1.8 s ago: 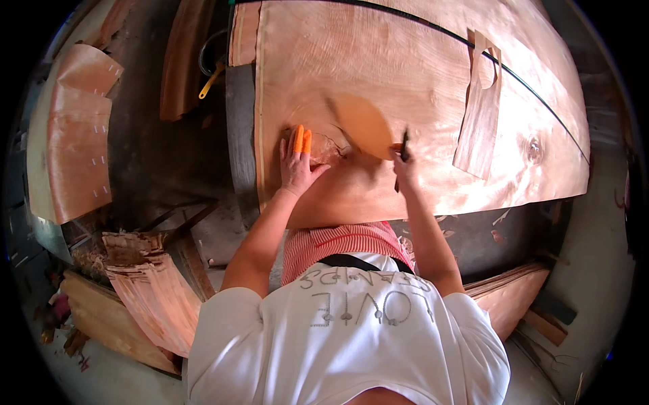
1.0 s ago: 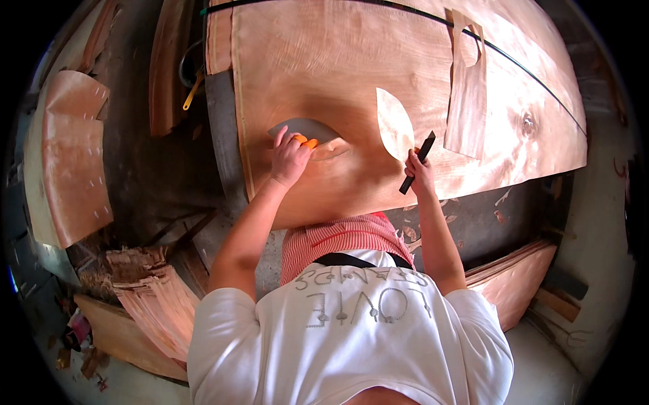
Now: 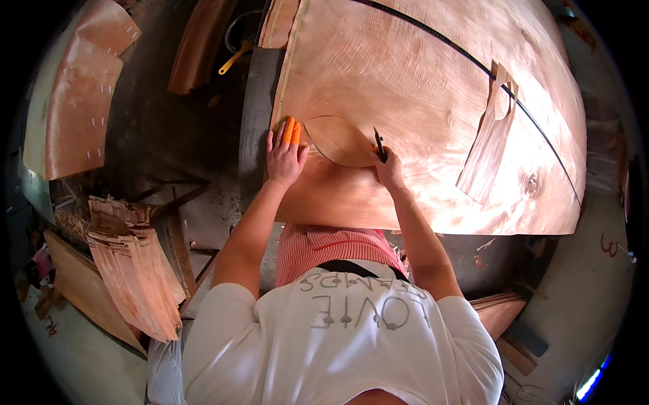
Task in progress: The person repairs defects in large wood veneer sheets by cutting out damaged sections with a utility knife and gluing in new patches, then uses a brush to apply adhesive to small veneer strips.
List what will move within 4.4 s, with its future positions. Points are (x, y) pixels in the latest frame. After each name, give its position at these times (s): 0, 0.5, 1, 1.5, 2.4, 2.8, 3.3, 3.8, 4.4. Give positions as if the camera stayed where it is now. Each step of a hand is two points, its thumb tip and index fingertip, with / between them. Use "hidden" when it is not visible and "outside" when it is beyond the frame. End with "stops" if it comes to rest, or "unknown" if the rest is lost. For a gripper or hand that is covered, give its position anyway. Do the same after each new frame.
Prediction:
black utility knife: (380, 146) (379, 146) (380, 151) (379, 178) (419, 185) (533, 241) (544, 268) (598, 271) (617, 260)
leaf-shaped veneer patch: (340, 141) (339, 142) (340, 143) (336, 143) (371, 158) (371, 158) (371, 158) hidden hidden
left hand: (307, 148)/(298, 126) (310, 151)/(308, 130) (310, 149)/(309, 129) (309, 150)/(308, 130) (349, 191)/(357, 162) (339, 190)/(344, 154) (342, 184)/(343, 155) (378, 160)/(361, 155) (386, 144)/(367, 139)
right hand: (372, 154)/(376, 152) (371, 154)/(375, 152) (376, 156)/(381, 154) (386, 187)/(387, 187) (421, 187)/(418, 179) (529, 238)/(528, 233) (552, 261)/(549, 259) (600, 263)/(601, 261) (624, 255)/(623, 252)

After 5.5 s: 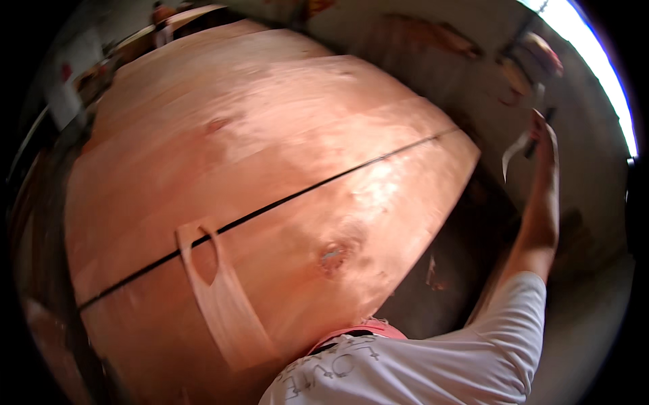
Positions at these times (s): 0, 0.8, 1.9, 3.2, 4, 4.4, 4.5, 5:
black utility knife: (538, 134) hidden (383, 364) (197, 398) outside (166, 387) (171, 385) (186, 393)
white tape strip: (512, 152) (489, 159) (342, 395) (180, 392) outside (149, 377) (155, 376) (173, 391)
left hand: (181, 383)/(171, 384) (187, 386)/(172, 391) (181, 404)/(175, 396) (181, 402)/(177, 395) (182, 401)/(181, 393) (158, 396)/(150, 386) (156, 393)/(150, 383) (158, 388)/(158, 383)
right hand: (538, 114)/(533, 114) (500, 138)/(498, 142) (391, 358)/(386, 356) (187, 396)/(190, 397) outside (158, 384)/(160, 385) (162, 383)/(164, 384) (182, 398)/(186, 400)

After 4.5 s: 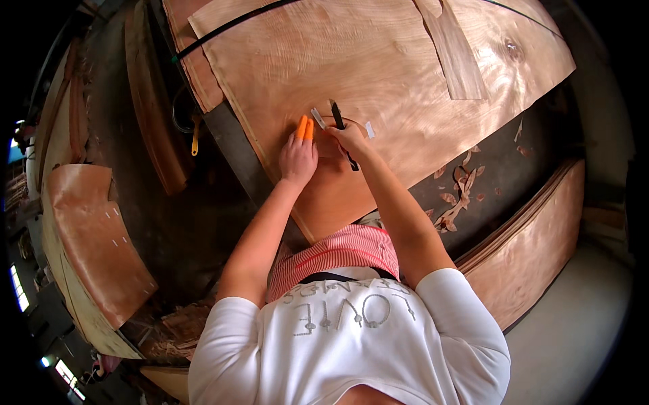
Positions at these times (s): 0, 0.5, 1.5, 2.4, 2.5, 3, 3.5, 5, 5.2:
black utility knife: (342, 130) (363, 141) (304, 149) (375, 152) (401, 183) (453, 262) (514, 215) (538, 96) (537, 81)
veneer strip with leaf-shaped holes: (453, 49) (453, 49) (453, 49) (453, 49) (453, 49) (453, 49) (453, 49) (510, 66) (510, 64)
white tape strip: (318, 117) (344, 138) (285, 147) (354, 150) (381, 179) hidden hidden hidden hidden
left hand: (314, 145)/(311, 125) (314, 139)/(314, 132) (292, 175)/(288, 159) (278, 164)/(278, 151) (270, 165)/(266, 150) (390, 158)/(381, 155) (423, 89)/(404, 75) (515, 75)/(510, 64) (502, 61)/(499, 48)
right hand: (326, 128)/(325, 133) (353, 151)/(355, 156) (292, 152)/(295, 158) (365, 156)/(363, 163) (392, 183)/(390, 190) (449, 271)/(446, 269) (510, 214)/(505, 214) (540, 102)/(537, 102) (538, 84)/(534, 82)

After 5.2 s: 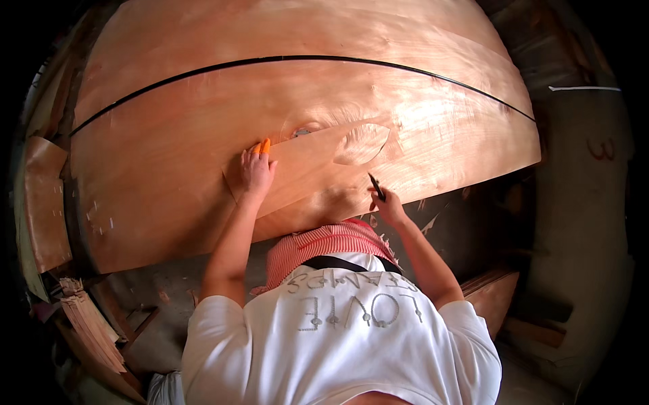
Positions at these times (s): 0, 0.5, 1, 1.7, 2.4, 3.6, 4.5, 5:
black utility knife: (377, 189) (347, 143) (349, 137) (298, 159) (339, 130) (362, 156) (360, 169) (440, 100)
veneer strip with leaf-shaped holes: (304, 164) (312, 182) (311, 155) (312, 155) (316, 157) (323, 161) (330, 168) (376, 96)
left hand: (277, 162)/(271, 143) (283, 160)/(280, 160) (281, 147)/(269, 132) (277, 149)/(269, 136) (285, 150)/(269, 137) (299, 150)/(297, 134) (298, 150)/(278, 127) (309, 160)/(300, 133)
right hand: (373, 195)/(370, 191) (350, 147)/(356, 147) (346, 141)/(348, 137) (314, 170)/(300, 156) (358, 119)/(330, 131) (369, 166)/(368, 160) (370, 165)/(367, 159) (435, 104)/(442, 102)

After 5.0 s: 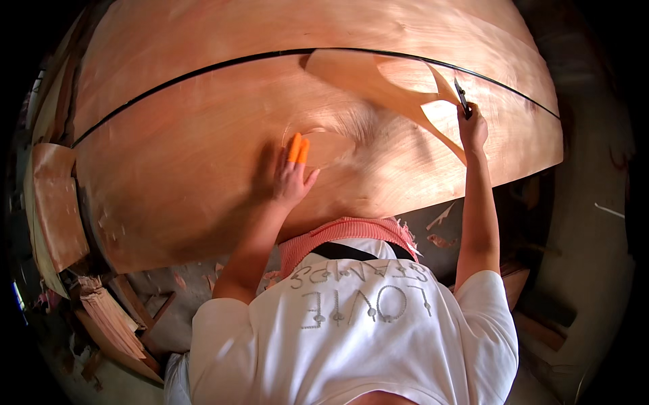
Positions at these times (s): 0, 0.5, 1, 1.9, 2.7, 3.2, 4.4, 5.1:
black utility knife: (463, 101) (371, 160) (420, 164) (356, 129) (354, 133) (415, 221) (419, 226) (352, 156)
leaf-shaped veneer patch: (322, 148) (335, 159) (387, 151) (319, 149) stops
knotty veneer cutout: hidden (316, 141) (325, 148) (213, 125) stops
white tape strip: hidden hidden hidden hidden hidden hidden (407, 235) (347, 163)
left hand: (315, 170)/(303, 142) (328, 173)/(329, 166) (304, 161)/(298, 148) (292, 175)/(277, 153) (294, 176)/(284, 154) stops
right hand: (458, 107)/(465, 103) (361, 157)/(361, 164) (410, 155)/(411, 161) (347, 139)/(350, 140) (346, 141)/(349, 141) (413, 230)/(407, 227) (414, 240)/(412, 237) (347, 172)/(347, 172)

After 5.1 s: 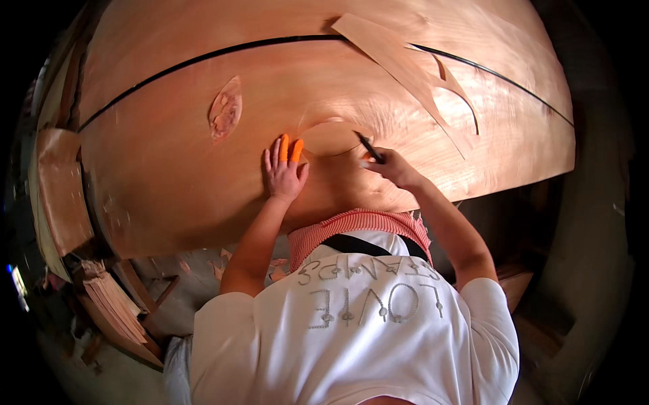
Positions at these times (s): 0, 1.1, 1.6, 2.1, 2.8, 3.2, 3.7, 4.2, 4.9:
black utility knife: (370, 149) (352, 101) (394, 138) (385, 138) hidden hidden (512, 159) (334, 123) (366, 145)
white tape strip: (366, 156) hidden (378, 134) stops
white tape strip: hidden hidden hidden hidden hidden hidden (446, 140) (324, 127) (352, 149)
left hand: (306, 165)/(298, 143) (312, 161)/(299, 139) (365, 172)/(363, 144) (372, 165)/(372, 139) (371, 189)/(372, 172) (348, 187)/(350, 173) (340, 171)/(335, 144) (323, 155)/(311, 132) (328, 151)/(320, 131)
right hand: (364, 165)/(365, 164) (355, 113)/(356, 113) (382, 137)/(383, 136) (383, 149)/(392, 149) unknown

